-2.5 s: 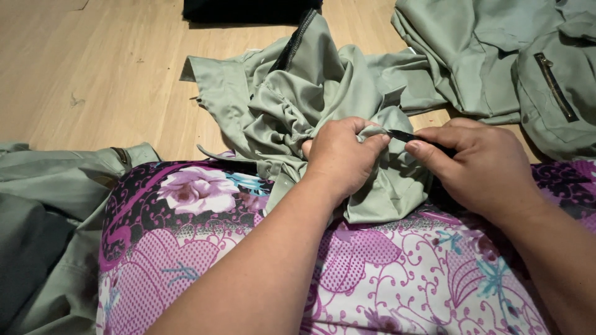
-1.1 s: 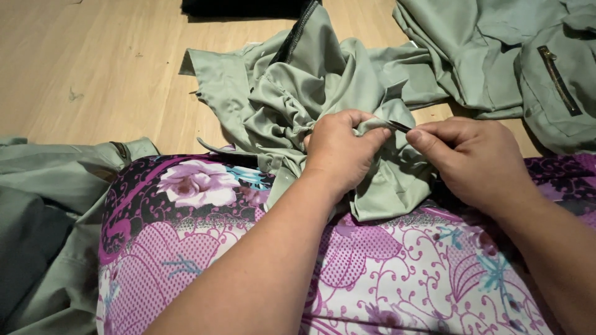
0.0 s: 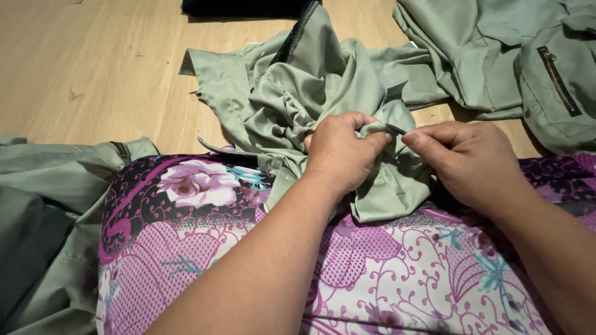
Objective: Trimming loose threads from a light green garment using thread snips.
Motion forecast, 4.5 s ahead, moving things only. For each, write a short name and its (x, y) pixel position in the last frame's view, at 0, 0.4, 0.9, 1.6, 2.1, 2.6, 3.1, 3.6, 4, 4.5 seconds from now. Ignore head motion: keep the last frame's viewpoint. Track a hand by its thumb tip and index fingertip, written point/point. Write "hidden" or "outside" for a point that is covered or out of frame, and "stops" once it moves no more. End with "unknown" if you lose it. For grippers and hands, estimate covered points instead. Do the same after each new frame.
light green garment with black trim: (317, 110) (316, 108) (322, 110) (330, 112) stops
black thread snips: (405, 134) (438, 106) (435, 129) (463, 85) (464, 79) (483, 72) (460, 100) (478, 84) (469, 141) (440, 112)
left hand: (390, 134)/(385, 134) (391, 133)/(384, 129) (394, 143)/(377, 124) (377, 125)/(346, 121) (357, 130)/(337, 136) (449, 106)/(423, 127) (422, 108)/(418, 125) (408, 103)/(405, 105) (373, 89)/(378, 91) (370, 93)/(366, 94)
right hand: (409, 140)/(405, 137) (442, 106)/(426, 124) (412, 138)/(411, 139) (434, 91)/(442, 87) (437, 96)/(448, 97) (450, 91)/(476, 104) (435, 106)/(429, 104) (443, 99)/(440, 109) (445, 164)/(443, 165) (414, 126)/(405, 125)

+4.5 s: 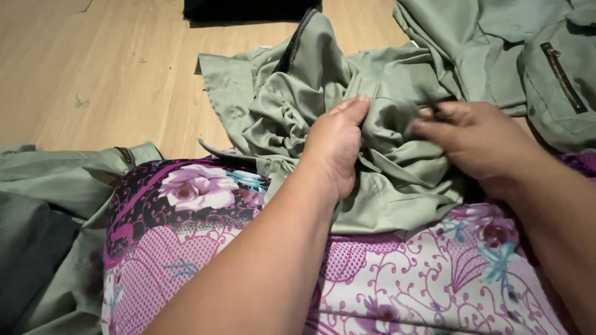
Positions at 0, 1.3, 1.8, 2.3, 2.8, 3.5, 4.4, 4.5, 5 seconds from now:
light green garment with black trim: (331, 114) (343, 126) (347, 130) (345, 127) (348, 122) (365, 125) (364, 131) stops
black thread snips: (438, 114) (452, 107) (481, 85) (485, 83) (483, 76) (576, 67) (552, 62) (550, 63) (510, 77)
left hand: (366, 96)/(363, 97) (282, 108)/(288, 99) (299, 103)/(309, 108) (301, 100)/(310, 107) (444, 125)/(428, 133) (375, 69)/(354, 107) (359, 89)/(355, 101) (362, 90)/(364, 100) (382, 99)/(384, 97)
right hand: (412, 128)/(403, 127) (419, 125)/(423, 109) (453, 101)/(466, 116) (445, 106)/(471, 111) (442, 92)/(442, 89) (530, 57)/(532, 44) (492, 73)/(509, 87) (489, 72)/(501, 85) (471, 85)/(489, 64)

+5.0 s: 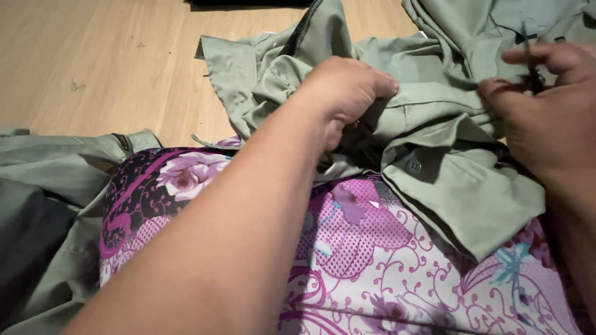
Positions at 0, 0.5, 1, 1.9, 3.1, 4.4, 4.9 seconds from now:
light green garment with black trim: (377, 126) (381, 129) (381, 125) (373, 122) (360, 105) (367, 119) (357, 117)
black thread snips: (534, 70) (456, 110) (454, 109) (427, 107) (415, 108) (493, 124) (439, 95)
left hand: (398, 89)/(398, 87) (415, 103)/(407, 99) (404, 98)/(400, 93) (372, 96)/(370, 100) (375, 92)/(366, 98) (359, 87)/(364, 87) (438, 161)/(438, 162)
right hand: (490, 77)/(512, 55) (435, 116)/(438, 105) (424, 120)/(423, 105) (426, 110)/(413, 102) (413, 110)/(422, 102) (465, 160)/(473, 168) (417, 114)/(411, 122)

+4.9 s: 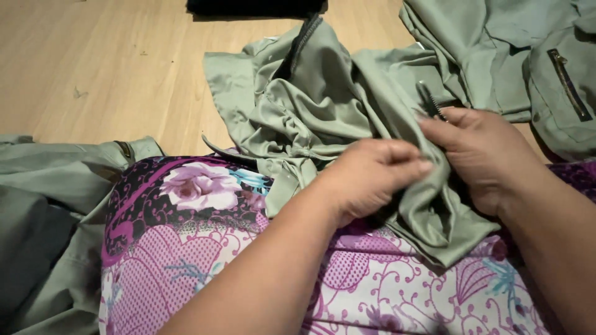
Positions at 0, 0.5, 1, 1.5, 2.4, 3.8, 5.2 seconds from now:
light green garment with black trim: (354, 126) (367, 138) (351, 138) (354, 133) (366, 130) (397, 146) (398, 133)
black thread snips: (433, 105) (434, 172) (447, 106) (520, 77) (556, 81) (577, 59) (551, 80)
left hand: (432, 169)/(433, 170) (365, 89)/(335, 98) (317, 100)/(321, 110) (290, 58)/(302, 96) (414, 160)/(431, 124) (421, 109)/(420, 121) (394, 161)/(402, 113)
right hand: (412, 123)/(406, 131) (422, 213)/(441, 198) (423, 96)/(423, 126) (453, 131)/(473, 110) (523, 112)/(521, 114) (545, 84)/(523, 72) (500, 79)/(509, 89)

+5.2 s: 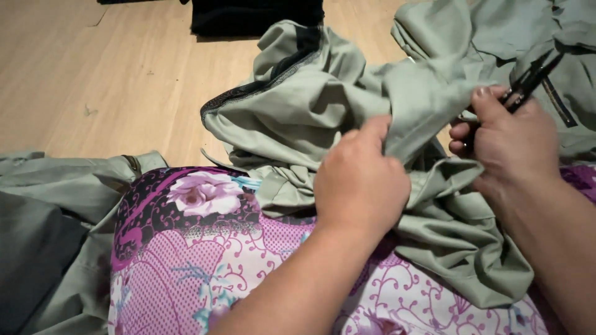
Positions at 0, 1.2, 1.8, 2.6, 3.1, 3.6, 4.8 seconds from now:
light green garment with black trim: (386, 140) (402, 160) (401, 159) (395, 160) (401, 162) (408, 173) (406, 171)
black thread snips: (521, 88) (554, 105) (564, 95) (487, 39) (568, 66) (564, 73) (580, 72)
left hand: (382, 164)/(388, 121) (393, 102)/(422, 65) (358, 99)/(337, 131) (334, 97)/(319, 77) (304, 130)/(302, 114) (478, 112)/(474, 108) (479, 82)/(467, 97)
right hand: (477, 88)/(485, 97) (531, 104)/(497, 79) (544, 108)/(523, 86) (469, 40)/(462, 84) (506, 74)/(502, 76) (528, 76)/(500, 78) (525, 81)/(509, 83)

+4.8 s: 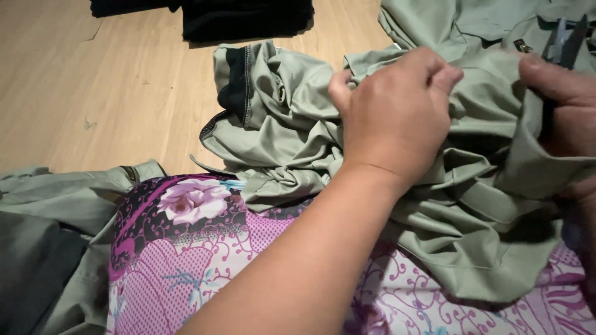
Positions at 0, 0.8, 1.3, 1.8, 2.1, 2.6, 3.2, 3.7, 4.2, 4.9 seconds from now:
light green garment with black trim: (391, 167) (393, 168) (379, 170) (391, 177) (401, 177) (403, 177) (397, 178) stops
black thread snips: (562, 56) (489, 141) (410, 111) (447, 88) (448, 85) (444, 83) (456, 82) (448, 89) (453, 97) (460, 120)
left hand: (453, 73)/(444, 89) (405, 164)/(344, 134) (406, 194)/(357, 138) (394, 135)/(391, 140) (388, 97)/(395, 107) (378, 109)/(392, 113) (433, 126)/(418, 97) (423, 136)/(400, 96) (420, 126)/(425, 102) (394, 102)/(387, 118)
right hand: (506, 69)/(490, 71) (475, 179)/(474, 174) (386, 114)/(403, 126) (415, 104)/(412, 106) (418, 100)/(423, 101) (413, 102)/(417, 100) (429, 96)/(412, 109) (428, 113)/(409, 123) (429, 122)/(412, 126) (399, 146)/(421, 134)

